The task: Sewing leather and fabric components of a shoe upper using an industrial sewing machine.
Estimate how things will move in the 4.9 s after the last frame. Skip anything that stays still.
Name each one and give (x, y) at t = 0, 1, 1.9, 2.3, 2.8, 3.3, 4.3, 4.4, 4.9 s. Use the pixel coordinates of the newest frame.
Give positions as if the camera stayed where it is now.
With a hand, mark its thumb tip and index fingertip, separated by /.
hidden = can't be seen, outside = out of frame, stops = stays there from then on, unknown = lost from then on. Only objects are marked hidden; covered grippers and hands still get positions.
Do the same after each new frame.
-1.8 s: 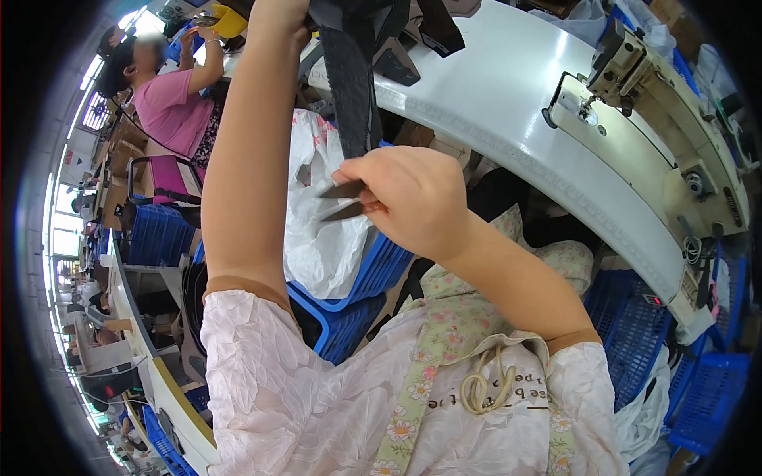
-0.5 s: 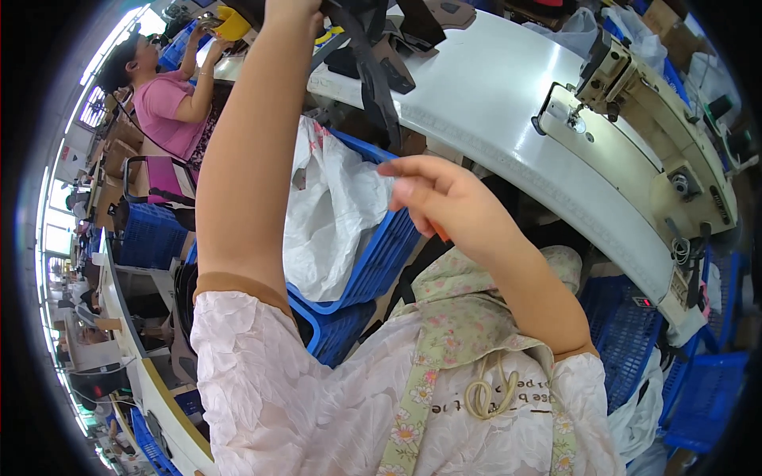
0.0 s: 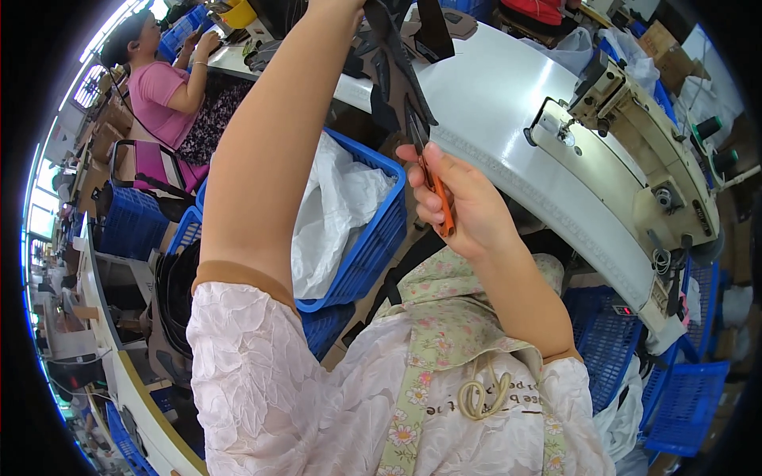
bundle of dark shoe uppers: (391, 65) (54, 287) (252, 167) (252, 167) hidden hidden hidden hidden hidden
orange thread snips: (435, 182) (404, 240) (430, 214) (516, 213) (563, 247) (650, 290) (659, 302) stops
brown leather shoe upper with black panels: (429, 30) (429, 30) (429, 30) (449, 9) (429, 13) outside (619, 93) (637, 112) (572, 154)
dark triangular fabric patch: hidden hidden hidden hidden hidden hidden (686, 304) (675, 336) (624, 272)
right hand: (437, 144)/(403, 157) (421, 252)/(390, 244) (434, 218)/(412, 219) (516, 209)/(495, 203) (565, 233)/(547, 224) (652, 295)/(657, 283) (683, 307)/(682, 316) (690, 330)/(687, 325) (632, 296)/(612, 251)

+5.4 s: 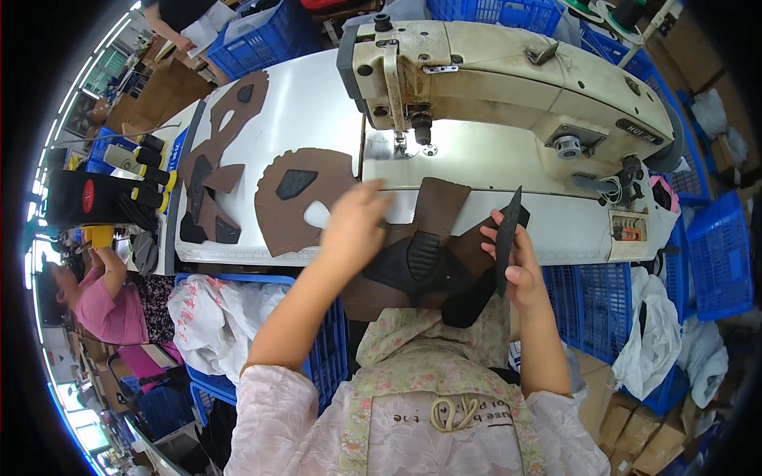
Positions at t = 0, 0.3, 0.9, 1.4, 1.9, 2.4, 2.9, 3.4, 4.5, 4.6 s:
brown leather shoe upper with black panels: (379, 244) (373, 242) (377, 241) (400, 236) (415, 223) (410, 213) (404, 211) (400, 208) (410, 188) (421, 189)
dark triangular fabric patch: (507, 238) (507, 239) (501, 237) (514, 237) (490, 235) (428, 179) (426, 182) (422, 174) (427, 169) (413, 173)
left hand: (368, 220)/(389, 194) (319, 229)/(329, 185) (313, 259)/(334, 193) (345, 248)/(382, 209) (372, 226)/(402, 191) (373, 227)/(404, 178) (377, 225)/(407, 179) (371, 205)/(405, 167) (375, 199)/(408, 161) (369, 205)/(398, 167)
right hand: (507, 268)/(500, 215) (506, 269)/(502, 216) (498, 269)/(497, 217) (510, 271)/(515, 219) (482, 270)/(499, 204) (434, 208)/(439, 178) (432, 210)/(440, 186) (430, 202)/(438, 173) (428, 199)/(441, 168) (415, 202)/(430, 173)

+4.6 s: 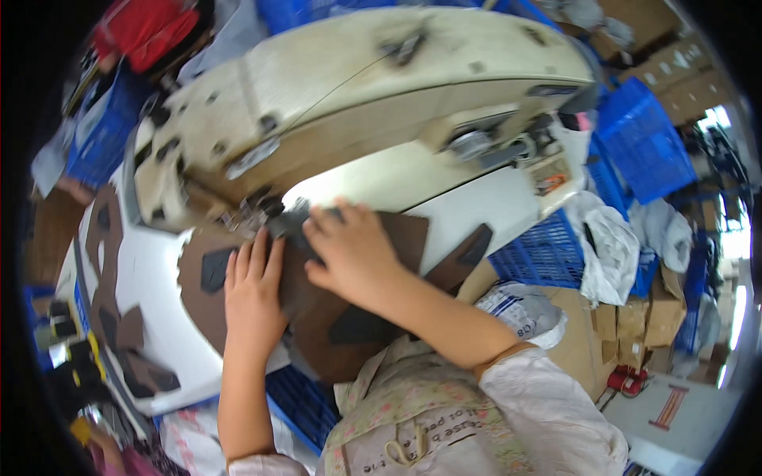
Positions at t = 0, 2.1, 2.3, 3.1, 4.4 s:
brown leather shoe upper with black panels: (310, 297) (312, 292) (311, 293) (310, 288) (292, 269)
dark triangular fabric patch: (295, 233) (301, 228) (301, 229) (302, 225) (297, 208)
left hand: (269, 290)/(276, 235) (268, 280)/(279, 229) (268, 281)/(278, 227) (264, 280)/(275, 241) (241, 263)/(263, 229)
right hand: (313, 264)/(314, 223) (310, 260)/(315, 219) (309, 260)/(314, 219) (326, 256)/(315, 233) (320, 244)/(303, 221)

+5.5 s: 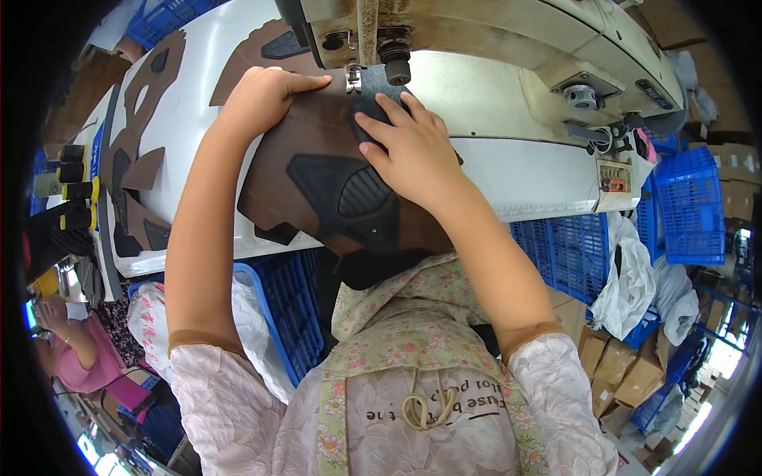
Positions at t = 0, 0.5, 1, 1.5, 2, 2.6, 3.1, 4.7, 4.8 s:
brown leather shoe upper with black panels: (326, 133) (335, 130) (337, 126) (340, 114) (335, 109) (336, 108) (331, 93) (320, 93) (319, 94)
dark triangular fabric patch: (379, 98) (373, 95) (374, 93) (377, 84) (375, 83) (378, 84) (377, 78) (379, 91) (379, 91)
left hand: (286, 93)/(327, 75) (307, 121)/(326, 95) (327, 129)/(329, 96) (327, 111)/(329, 83) (323, 90)/(328, 77) (314, 83)/(323, 76) (305, 72)/(314, 62) (339, 146)/(355, 112) (338, 146)/(354, 113)
right hand: (367, 145)/(362, 117) (373, 139)/(367, 116) (384, 125)/(373, 104) (385, 103)/(372, 87) (379, 114)/(378, 98) (361, 137)/(375, 103) (353, 128)/(373, 99) (400, 102)/(377, 93) (400, 103)/(376, 93)

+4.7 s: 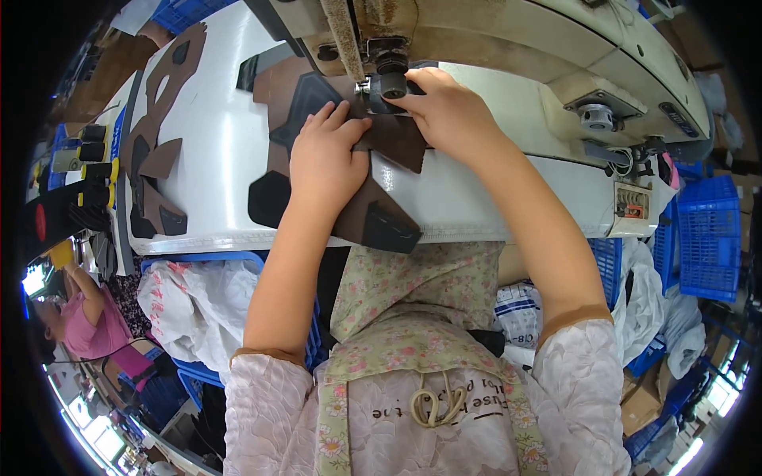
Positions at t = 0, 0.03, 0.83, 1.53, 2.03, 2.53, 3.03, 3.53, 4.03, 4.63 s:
brown leather shoe upper with black panels: (331, 95) (331, 95) (334, 94) (336, 90) (333, 87) (328, 78) (320, 78) (313, 75) stops
dark triangular fabric patch: (392, 95) (391, 95) (409, 83) (410, 80) (409, 76) (390, 84) (391, 82) (387, 83) (387, 78) hidden
left hand: (347, 149)/(366, 116) (346, 149)/(365, 116) (353, 152)/(379, 116) (356, 151)/(377, 122) (358, 145)/(379, 117) (343, 128)/(373, 106) (340, 123)/(368, 112) (340, 115)/(370, 104) (341, 114)/(371, 103) (346, 115)/(376, 102)
right hand: (412, 108)/(389, 97) (412, 108)/(389, 98) (412, 117)/(384, 95) (409, 114)/(386, 96) (411, 108)/(384, 92) (408, 101)/(391, 90) (408, 100)/(390, 86) (395, 87)/(388, 76) (403, 94)/(390, 84) (404, 88)/(387, 77)

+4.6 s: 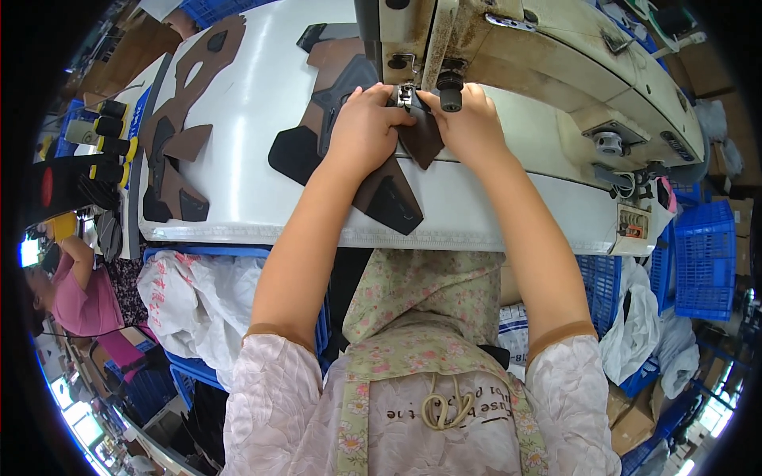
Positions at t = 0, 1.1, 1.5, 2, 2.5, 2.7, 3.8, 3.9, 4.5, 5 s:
brown leather shoe upper with black panels: (354, 77) (358, 70) (363, 66) (366, 92) (363, 92) (359, 94) (356, 88) stops
dark triangular fabric patch: hidden (452, 126) (458, 128) (447, 132) (438, 122) (439, 120) (429, 122) (430, 120) (426, 122) (442, 120)
left hand: (382, 125)/(411, 116) (363, 113)/(397, 119) (367, 113)/(400, 121) (353, 153)/(392, 133) (358, 141)/(394, 118) (351, 139)/(388, 120) (350, 135)/(381, 118) (350, 135)/(381, 118) (350, 131)/(382, 115) (336, 119)/(375, 112)
right hand: (437, 106)/(422, 94) (512, 91)/(519, 76) (514, 122)/(514, 95) (490, 171)/(481, 131) (430, 151)/(411, 123) (429, 149)/(413, 123) (428, 146)/(415, 122) (428, 146)/(415, 121) (432, 142)/(419, 118) (438, 156)/(428, 142)

